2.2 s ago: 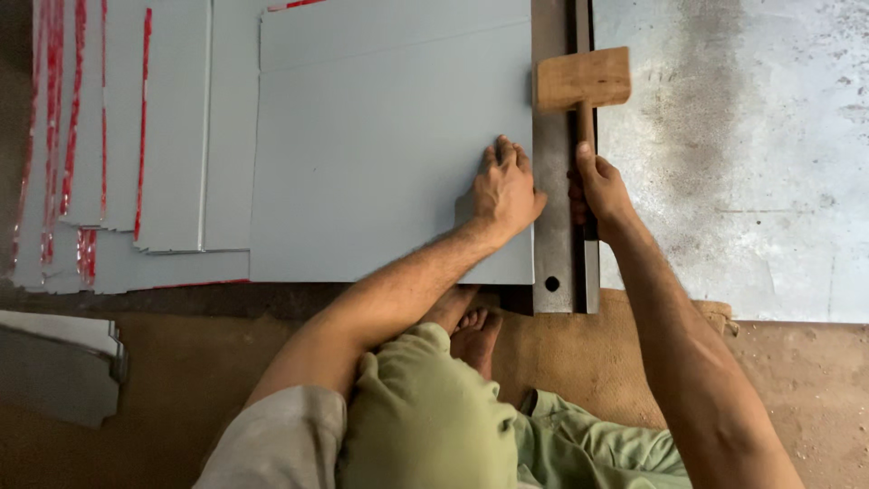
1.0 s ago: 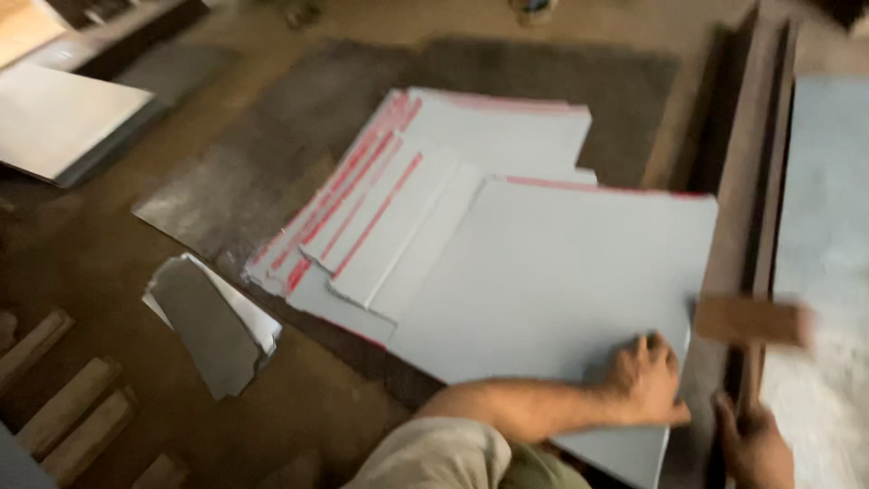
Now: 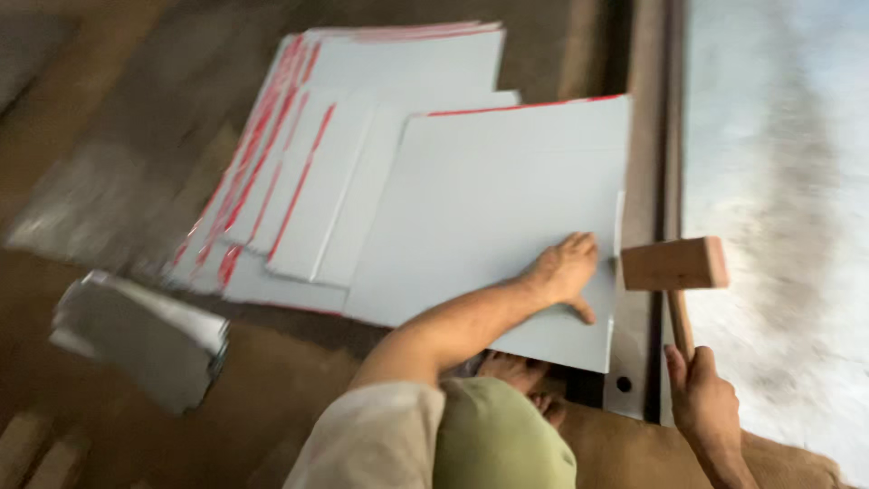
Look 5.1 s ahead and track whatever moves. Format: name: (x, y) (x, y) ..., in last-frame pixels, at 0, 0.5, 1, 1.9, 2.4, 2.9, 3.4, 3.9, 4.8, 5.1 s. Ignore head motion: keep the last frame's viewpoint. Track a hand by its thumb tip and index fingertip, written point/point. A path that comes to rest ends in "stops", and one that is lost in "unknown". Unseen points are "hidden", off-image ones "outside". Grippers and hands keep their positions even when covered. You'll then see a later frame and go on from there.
wooden mallet: (673, 276) (665, 338) (702, 293) (667, 250) (671, 266) (668, 305) (724, 371) (745, 407) (685, 278) (704, 259)
left hand: (585, 325)/(589, 251) (585, 327)/(601, 239) (587, 333)/(607, 244) (594, 337)/(603, 247) (597, 340)/(604, 247) (592, 336)/(601, 250) (596, 336)/(605, 248) (603, 335)/(611, 242) (597, 336)/(605, 245) (595, 332)/(601, 245)
right hand: (677, 354)/(695, 372) (674, 412)/(674, 423) (701, 366)/(690, 383) (686, 310)/(667, 331) (684, 321)/(667, 341) (701, 352)/(676, 388) (706, 430)/(682, 464) (696, 464)/outside (695, 342)/(675, 361) (665, 315)/(671, 337)

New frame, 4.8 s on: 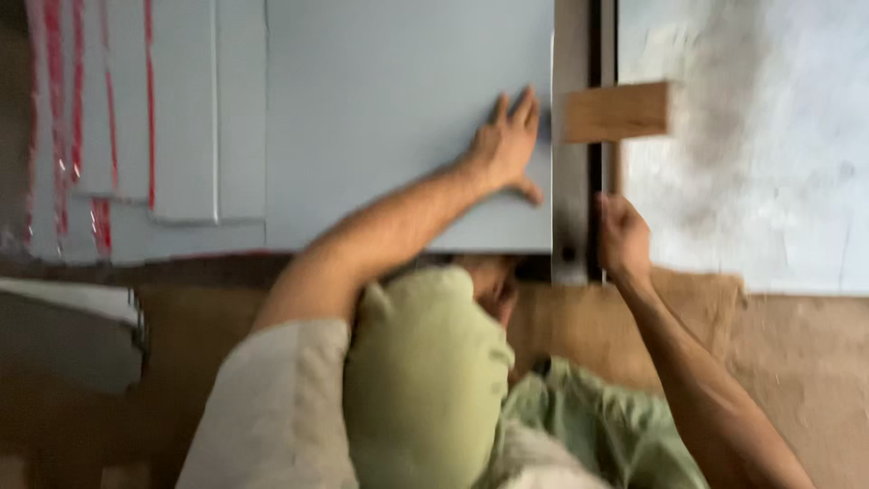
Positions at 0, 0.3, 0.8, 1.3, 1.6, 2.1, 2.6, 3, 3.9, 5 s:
wooden mallet: (616, 125) (635, 99) (619, 104) outside outside outside outside outside outside outside
grey metal sheet with red patterned underside: (407, 98) (408, 98) (404, 104) (405, 114) (405, 110) (406, 108) (409, 106) (409, 111) (411, 114) (404, 126)
left hand: (533, 206)/(531, 102) (529, 203)/(528, 103) (555, 45)/outside (553, 53)/outside (550, 53)/outside (556, 56)/outside (527, 77)/outside (524, 82)/outside (528, 86)/outside (511, 80)/(513, 4)
right hand: (627, 193)/(608, 215) (598, 171)/(603, 191) (606, 165)/(604, 191) (600, 38)/(595, 75) (671, 3)/(656, 20) (618, 33)/(626, 51) (635, 31)/(648, 40) (640, 90)/(638, 109) (636, 41)/(656, 52) (617, 72)/(613, 97)

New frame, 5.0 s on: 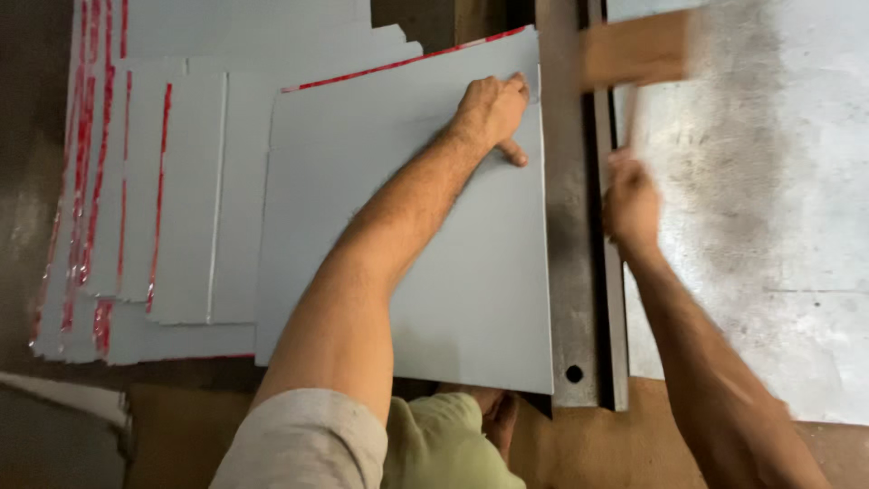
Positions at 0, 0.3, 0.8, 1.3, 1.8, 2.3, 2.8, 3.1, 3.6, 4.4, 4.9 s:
wooden mallet: (638, 64) (665, 66) (726, 92) (717, 165) (661, 56) (668, 81) (657, 42) (850, 94) (685, 70) (685, 148) (630, 189)
grey metal sheet with red patterned underside: (405, 215) (407, 214) (416, 201) (424, 203) (427, 205) (428, 207) (428, 207) (424, 207) (425, 209) (423, 214) (428, 208)
left hand: (513, 168)/(511, 97) (512, 168)/(510, 97) (531, 161)/(529, 97) (545, 156)/(539, 89) (552, 167)/(536, 96) (555, 169)/(539, 103) (550, 170)/(536, 94) (538, 166)/(544, 87) (540, 171)/(542, 87) (537, 173)/(540, 93) (541, 166)/(532, 101)
right hand: (620, 167)/(620, 188) (627, 160)/(611, 184) (685, 182)/(645, 218) (656, 232)/(638, 262) (653, 141)/(655, 168) (643, 139)/(668, 145) (672, 123)/(672, 147) (719, 166)/(693, 175) (653, 163)/(640, 191) (655, 243)/(631, 258) (644, 277)/(627, 309)

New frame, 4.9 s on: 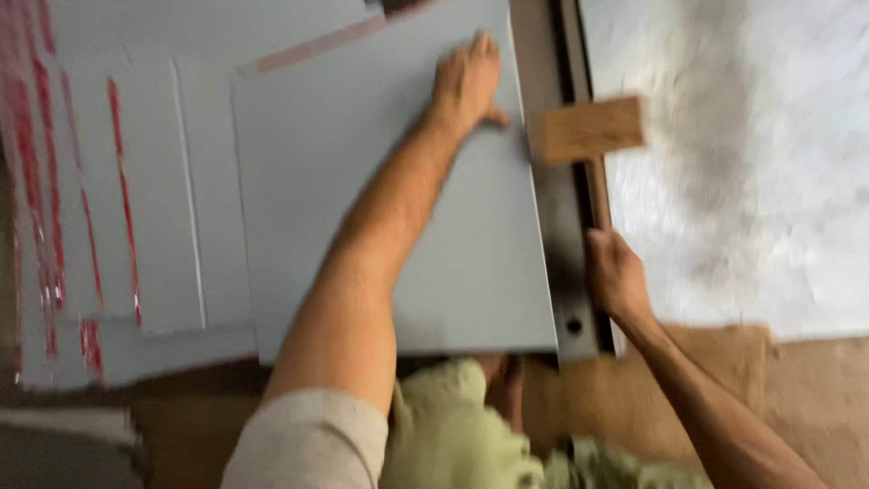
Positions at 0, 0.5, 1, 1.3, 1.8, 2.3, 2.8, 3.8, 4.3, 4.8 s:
wooden mallet: (592, 141) (761, 29) (713, 72) (637, 180) (734, 257) stops
grey metal sheet with red patterned underside: (394, 185) (397, 178) (394, 180) (387, 191) (370, 198) hidden hidden (443, 178) (413, 201) (393, 192)
left hand: (503, 127)/(486, 59) (511, 134)/(485, 53) (504, 130)/(484, 62) (485, 149)/(475, 105) (379, 303)/(371, 285) unknown
right hand: (614, 228)/(601, 261) (680, 169)/(671, 185) (603, 180)/(610, 185) (637, 279)/(646, 285) (703, 311)/(678, 310) (627, 205)/(642, 192) unknown

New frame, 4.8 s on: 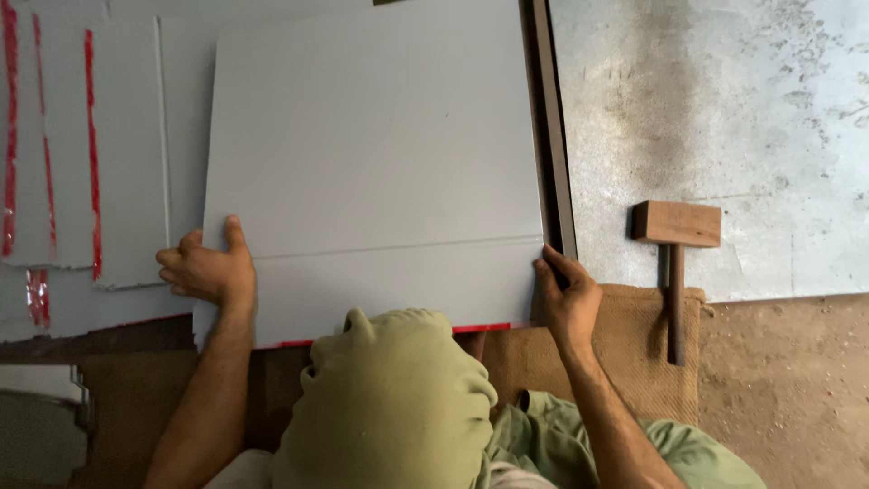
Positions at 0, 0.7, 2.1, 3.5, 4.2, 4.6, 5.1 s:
wooden mallet: (676, 239) (676, 239) (676, 238) (572, 212) (549, 116) (557, 145) (543, 160)
grey metal sheet with red patterned underside: (373, 163) (374, 174) (365, 176) (370, 170) (363, 169) (371, 169) (382, 187)
left hand: (237, 225)/(204, 240) (492, 252)/(510, 209) (489, 246)/(510, 208) (509, 223)/(476, 159) (504, 200)/(476, 153) (484, 248)/(471, 163) (485, 257)/(475, 179)
right hand: (538, 264)/(547, 249) (516, 264)/(520, 250) (654, 298)/(665, 298) (573, 285)/(580, 300) (560, 198)/(552, 220) (571, 221)/(573, 236) (562, 226)/(569, 237)

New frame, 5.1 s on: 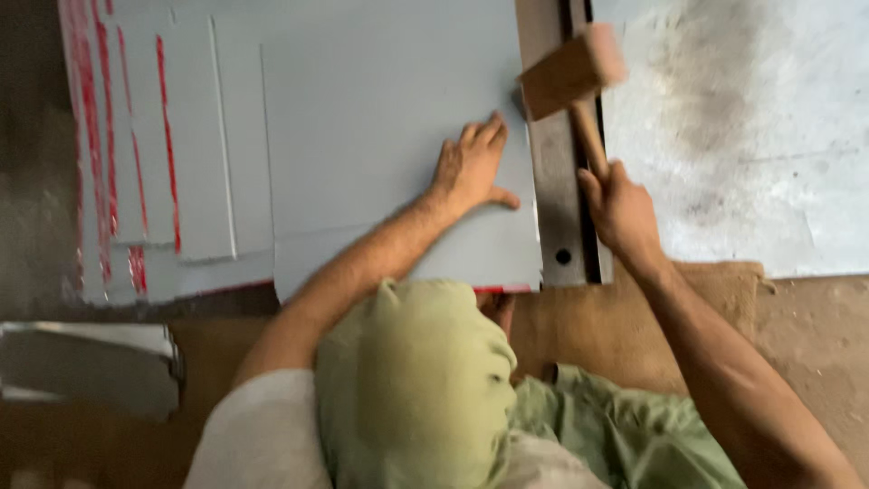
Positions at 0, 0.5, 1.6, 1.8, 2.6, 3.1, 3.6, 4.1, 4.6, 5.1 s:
wooden mallet: (574, 87) (683, 187) (702, 147) (661, 126) (747, 169) (590, 190) (608, 191) (771, 206) (667, 228) (655, 210)
left hand: (514, 211)/(501, 124) (511, 213)/(502, 117) (514, 197)/(501, 103) (513, 198)/(502, 104) (521, 244)/(509, 151) (524, 243)/(512, 147) (529, 237)/(514, 143) (536, 231)/(511, 154) (536, 230)/(512, 152) (537, 235)/(518, 143)
right hand: (600, 168)/(611, 181) (621, 265)/(622, 274) (612, 225)/(601, 250) (614, 209)/(602, 233) (646, 279)/(658, 280) (614, 300)/(642, 303) (615, 292)/(636, 307) (626, 282)/(626, 298) (613, 302)/(611, 328) (628, 286)/(623, 314)

